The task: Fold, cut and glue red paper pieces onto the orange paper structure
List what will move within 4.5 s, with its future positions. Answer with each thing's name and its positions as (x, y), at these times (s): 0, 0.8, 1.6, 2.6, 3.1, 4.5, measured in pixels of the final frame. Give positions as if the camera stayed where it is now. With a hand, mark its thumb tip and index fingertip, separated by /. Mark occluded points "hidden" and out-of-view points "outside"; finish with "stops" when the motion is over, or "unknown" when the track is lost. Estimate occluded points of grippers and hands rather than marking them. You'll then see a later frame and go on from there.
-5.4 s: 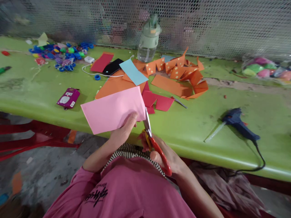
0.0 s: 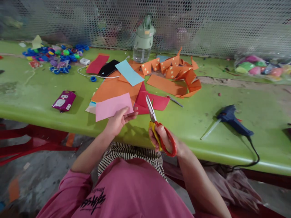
scissors with red and yellow handles: hidden (164, 125) (162, 124) (185, 107) (182, 114) (165, 130)
pink paper sheet: (114, 107) (80, 79) (39, 84) stops
narrow pink paper strip: (130, 114) (123, 98) (116, 88) (152, 113) (146, 108) (137, 100)
left hand: (130, 106)/(131, 107) (120, 100)/(120, 98) (111, 90)/(109, 89) (156, 122)/(151, 123) (153, 114)/(147, 117) (148, 109)/(144, 110)

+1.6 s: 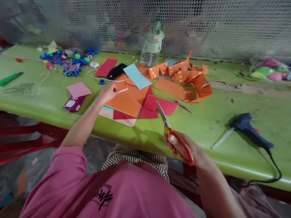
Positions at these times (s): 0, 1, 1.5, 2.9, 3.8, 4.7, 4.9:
scissors with red and yellow handles: (170, 130) (195, 115) (192, 121) (172, 137) (212, 139) (199, 128) (187, 128)
narrow pink paper strip: (122, 91) (159, 118) (154, 114) (145, 105) (170, 134) (169, 130) (163, 126)
left hand: (118, 93)/(116, 92) (164, 128)/(158, 128) (161, 120)/(154, 122) (156, 115)/(151, 115) (157, 128)/(161, 128) (167, 132)/(160, 129) (164, 128)/(160, 128)
right hand: (167, 136)/(169, 143) (169, 122)/(176, 124) (161, 126)/(171, 125) (156, 147)/(169, 139) (173, 134)/(190, 130) (170, 132)/(176, 130) (162, 133)/(168, 132)

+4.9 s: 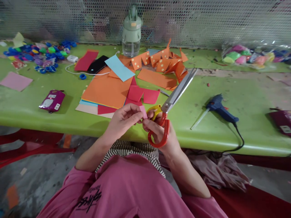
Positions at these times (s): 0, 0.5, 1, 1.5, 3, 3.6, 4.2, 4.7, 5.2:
scissors with red and yellow handles: (164, 111) (159, 112) (163, 114) (180, 111) (151, 122) stops
narrow pink paper strip: (144, 113) (141, 115) (140, 112) (147, 115) (123, 87) (124, 88) (125, 89) stops
left hand: (144, 114)/(141, 115) (140, 109)/(138, 112) (141, 109)/(135, 111) (138, 113)/(133, 115) (135, 101)/(134, 102) (134, 101)/(133, 103) (136, 102)/(134, 105) (137, 103)/(135, 105) (137, 105)/(135, 106)
right hand: (143, 119)/(149, 118) (143, 122)/(144, 122) (141, 124)/(148, 121) (152, 116)/(161, 114) (139, 128)/(154, 126) (139, 127)/(153, 126) (141, 126)/(156, 129) (141, 126)/(155, 126) (142, 126)/(153, 125)

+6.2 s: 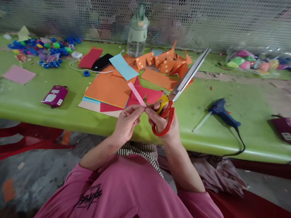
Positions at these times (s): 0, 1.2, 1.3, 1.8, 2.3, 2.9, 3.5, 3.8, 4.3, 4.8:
scissors with red and yellow handles: (171, 100) (153, 118) (153, 118) (154, 120) (155, 122) (158, 121) stops
narrow pink paper strip: (137, 94) (127, 97) stops
left hand: (146, 106)/(142, 109) (139, 103)/(133, 108) stops
right hand: (144, 108)/(156, 108) (143, 127)/(157, 122) (142, 127)/(157, 123) (143, 130)/(158, 125) (144, 130)/(159, 128) (148, 128)/(162, 124) (148, 129)/(163, 127) (147, 130)/(162, 127) (147, 131)/(163, 128) (148, 130)/(164, 129)

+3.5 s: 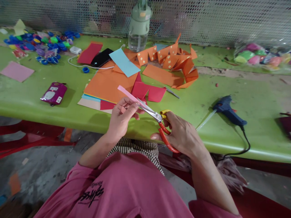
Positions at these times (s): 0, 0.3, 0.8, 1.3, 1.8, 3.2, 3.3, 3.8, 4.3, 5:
scissors with red and yellow handles: (160, 120) (160, 120) (160, 120) (160, 121) (160, 121) (160, 121) (160, 121) (161, 121) (190, 104) (188, 107)
narrow pink paper strip: (130, 95) (129, 94) (129, 95) (130, 95) (131, 95) (134, 98) (134, 98) (135, 101) (139, 96) (148, 91)
left hand: (139, 103)/(136, 105) (139, 102)/(136, 105) (139, 102)/(136, 105) (140, 102)/(136, 106) (141, 102)/(137, 105) (143, 106)/(137, 107) (143, 106)/(137, 107) (143, 106)/(138, 108) (143, 106)/(139, 105) (148, 91)/(147, 90)
right hand: (149, 128)/(165, 125) (149, 129)/(165, 126) (149, 130)/(165, 127) (150, 129)/(166, 128) (151, 128)/(168, 129) (151, 128)/(167, 129) (151, 128)/(167, 129) (153, 125)/(169, 128) (183, 111)/(193, 115) (154, 89)/(151, 91)

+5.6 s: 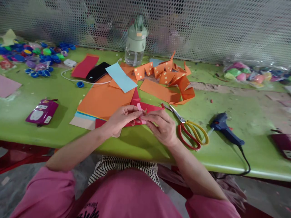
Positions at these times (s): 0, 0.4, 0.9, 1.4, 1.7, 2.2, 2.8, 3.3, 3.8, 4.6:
narrow pink paper strip: (141, 111) (143, 113) (142, 115) (144, 117) (144, 118) (145, 116) (145, 115) (145, 114) (145, 113) (143, 116)
left hand: (146, 112)/(144, 115) (146, 119)/(144, 120) (145, 114)/(142, 119) (146, 119)/(144, 124) (146, 120)/(143, 125) (147, 121)/(145, 121) (145, 118)/(142, 120) (144, 115)/(140, 116) (142, 109)/(140, 109) (144, 114)/(139, 114)
right hand: (143, 120)/(139, 118) (143, 117)/(147, 120) (144, 117)/(146, 117) (146, 116)/(145, 117) (145, 116)/(145, 118) (148, 113)/(148, 117) (150, 115)/(148, 115) (149, 114)/(149, 116) (152, 113)/(151, 115) (142, 118)/(145, 121)

